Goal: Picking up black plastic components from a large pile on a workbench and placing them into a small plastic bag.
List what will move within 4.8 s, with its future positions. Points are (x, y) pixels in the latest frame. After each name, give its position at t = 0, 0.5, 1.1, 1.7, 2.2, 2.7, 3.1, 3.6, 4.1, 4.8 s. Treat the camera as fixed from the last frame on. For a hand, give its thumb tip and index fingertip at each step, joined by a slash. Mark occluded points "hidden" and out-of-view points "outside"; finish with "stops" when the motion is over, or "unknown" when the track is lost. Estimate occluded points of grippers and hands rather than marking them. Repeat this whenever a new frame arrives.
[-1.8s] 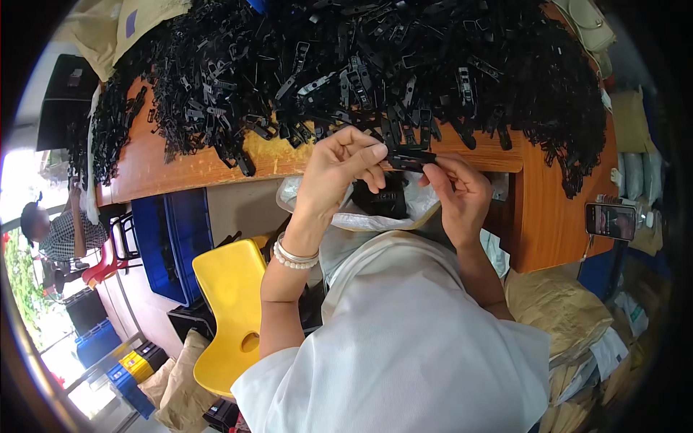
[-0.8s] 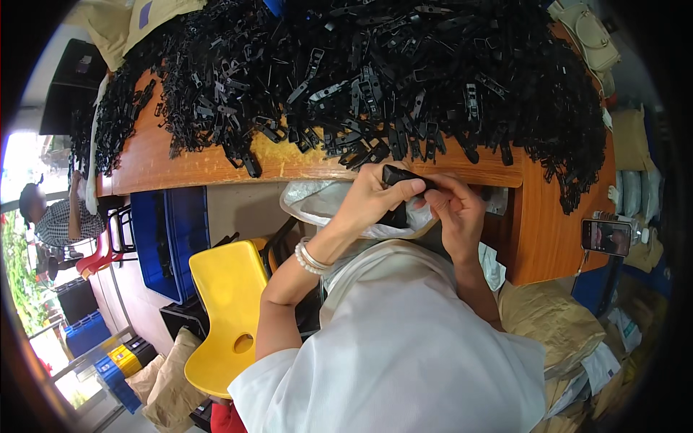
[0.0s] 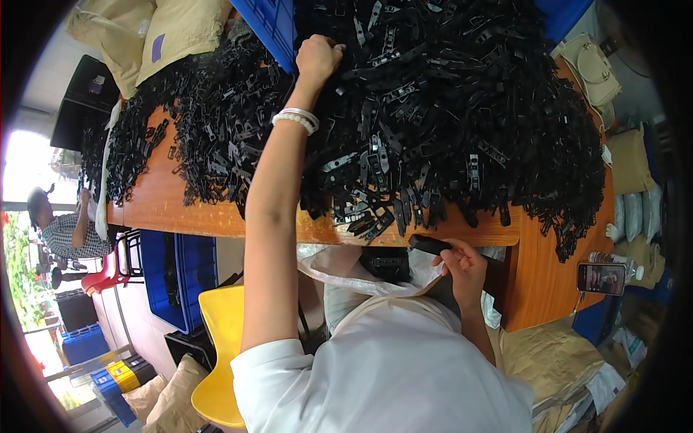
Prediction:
black plastic clip: (429, 245) (433, 238) (402, 278) (408, 270) (404, 269) hidden hidden hidden hidden hidden
black plastic clip: hidden hidden hidden hidden hidden hidden (377, 220) (396, 239) (441, 257) (470, 237)
left hand: (341, 47)/(335, 46) (339, 83)/(338, 78) (401, 250)/(412, 236) (403, 278)/(406, 248) (407, 282)/(408, 252) (350, 216)/(349, 213) (373, 238)/(371, 212) (395, 251)/(397, 227) (439, 269)/(444, 243) (376, 235)/(377, 232)
right hand: (444, 252)/(442, 240) (448, 244)/(444, 232) (419, 279)/(416, 267) (433, 259)/(438, 242) (421, 271)/(418, 253) (459, 253)/(458, 245) (546, 221)/(551, 222) (504, 231)/(507, 226) (452, 259)/(458, 252) (480, 248)/(475, 239)

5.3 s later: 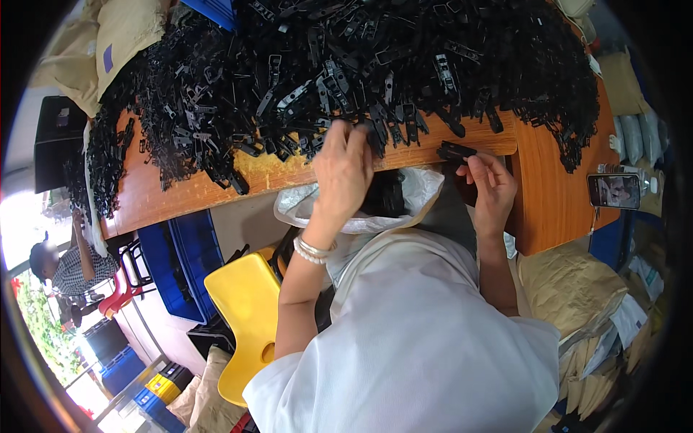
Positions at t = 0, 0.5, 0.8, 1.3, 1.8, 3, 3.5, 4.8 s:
black plastic clip: (456, 153) (453, 157) (452, 158) (444, 146) (423, 144) (437, 158) (432, 157) (397, 175)
left hand: (364, 144)/(364, 129) (377, 94)/(374, 91) (382, 85)/(374, 85) (369, 103)/(371, 106) (393, 131)/(414, 150) (245, 17)/(246, 16) outside (386, 193)/(374, 157)
right hand: (472, 158)/(466, 159) (469, 161)/(462, 162) (469, 162)/(462, 163) (458, 156)/(455, 146) (439, 151)/(438, 147) (454, 162)/(449, 152) (449, 162)/(445, 152) (421, 174)/(420, 149)

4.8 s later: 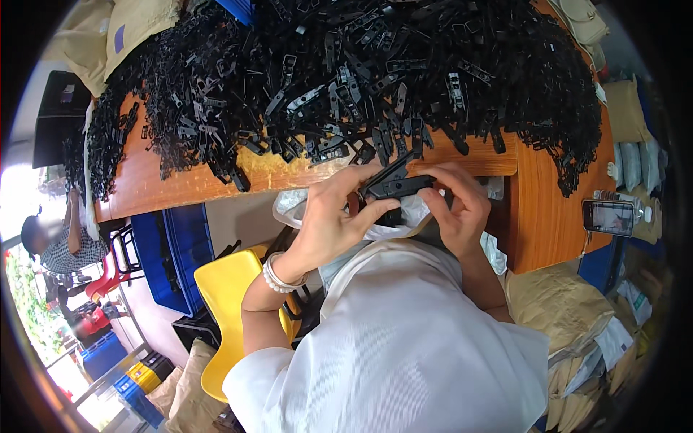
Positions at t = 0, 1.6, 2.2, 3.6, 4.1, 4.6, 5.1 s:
black plastic clip: hidden (349, 139) (399, 172) (408, 201) (410, 188) (418, 194) (436, 164)
left hand: (388, 203)/(379, 166) (348, 145)/(340, 142) (389, 176)/(395, 154) (401, 188)/(411, 175) (404, 199)/(399, 167) (401, 194)/(401, 174) (319, 102)/(323, 95)
right hand: (424, 188)/(425, 163) (534, 155)/(535, 146) (524, 155)/(524, 148) (423, 208)/(420, 192) (432, 204)/(428, 194) (428, 210)/(430, 198) (445, 182)/(443, 167)

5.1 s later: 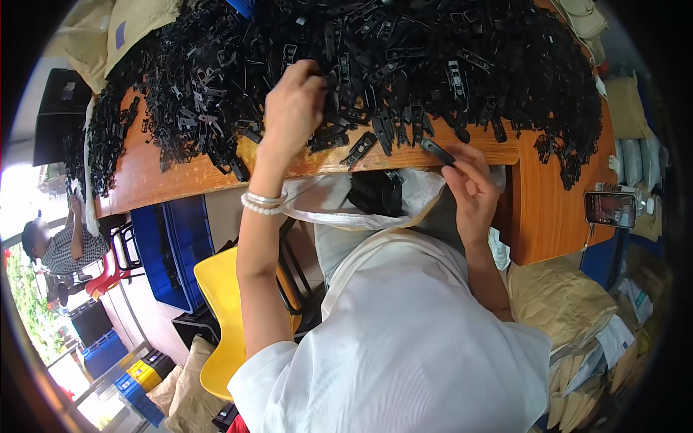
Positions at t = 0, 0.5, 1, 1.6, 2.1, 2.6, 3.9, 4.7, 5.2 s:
black plastic clip: (437, 152) (403, 146) (395, 149) (437, 161) (414, 145) (405, 174) hidden hidden hidden
left hand: (319, 91)/(324, 84) (379, 136)/(387, 156) (414, 157)/(410, 165) outside (355, 77)/(359, 74) (400, 185)/(400, 149) (375, 197)/(371, 186) (355, 127)/(360, 116) (347, 121)/(348, 113)
right hand: (447, 169)/(445, 155) (420, 157)/(418, 149) (416, 164)/(414, 143) (452, 169)/(446, 158) (432, 156)/(428, 137) (427, 171)/(425, 139) (484, 179)/(484, 174) (481, 172)/(482, 168) (539, 152)/(541, 150)

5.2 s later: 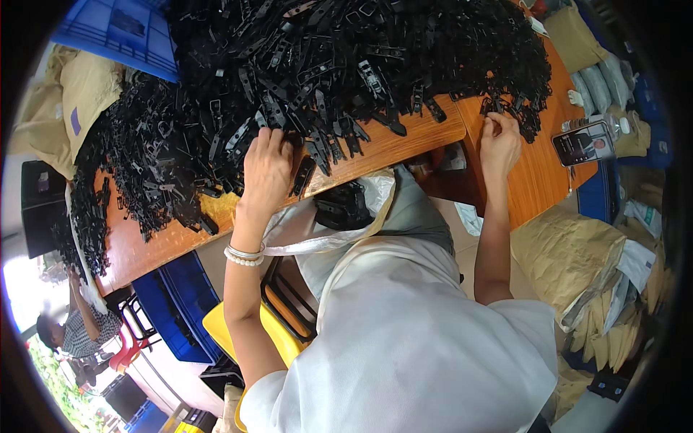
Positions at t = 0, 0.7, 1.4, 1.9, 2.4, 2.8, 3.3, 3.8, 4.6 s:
black plastic clip: hidden (296, 167) (373, 179) (372, 180) (395, 153) (380, 154) (377, 152) (339, 152) (355, 157)
left hand: (287, 154)/(286, 145) (298, 174)/(292, 154) (371, 195)/(356, 153) (374, 199)/(357, 156) (306, 136)/(302, 139) (291, 116)/(281, 127) (272, 121)/(268, 125) (308, 153)/(322, 167) (270, 101)/(268, 102)
right hand: (490, 116)/(491, 113) (488, 101)/(492, 93) (436, 156)/(433, 145) (391, 190)/(385, 181) (408, 160)/(402, 156) (396, 160)/(390, 155) (393, 160)/(387, 153) (360, 153)/(357, 142) (377, 156)/(371, 143)

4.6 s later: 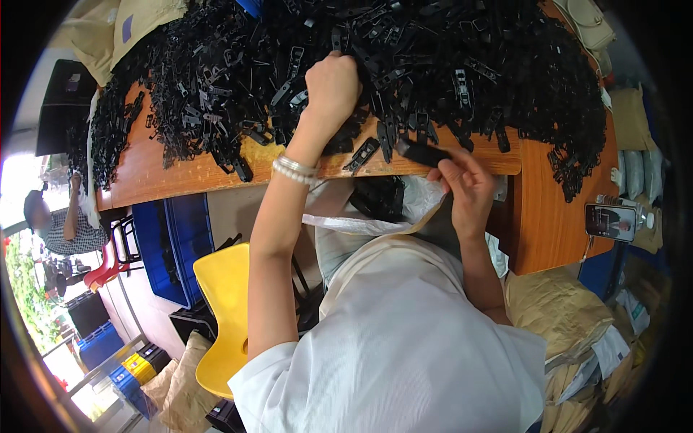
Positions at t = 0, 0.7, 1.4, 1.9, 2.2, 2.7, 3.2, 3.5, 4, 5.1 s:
black plastic clip: (422, 154) (410, 157) (414, 175) (406, 185) (420, 197) hidden hidden hidden hidden hidden
black plastic clip: hidden hidden hidden hidden hidden hidden (388, 160) (407, 168) (406, 212) (408, 190)
left hand: (351, 69)/(348, 70) (334, 43)/(337, 47) (409, 186)/(403, 150) (406, 206)/(404, 175) (385, 184)/(382, 175) (362, 162)/(359, 156) (374, 168)/(372, 162) (371, 158)/(370, 156) (402, 187)/(424, 193) (411, 205)/(404, 174)
right hand: (444, 161)/(441, 147) (428, 164)/(425, 153) (433, 181)/(435, 162) (431, 184)/(425, 165) (439, 201)/(434, 187) (429, 196)/(421, 187) (393, 170)/(390, 147) (411, 175)/(408, 152) (431, 200)/(425, 194) (427, 198)/(427, 187)

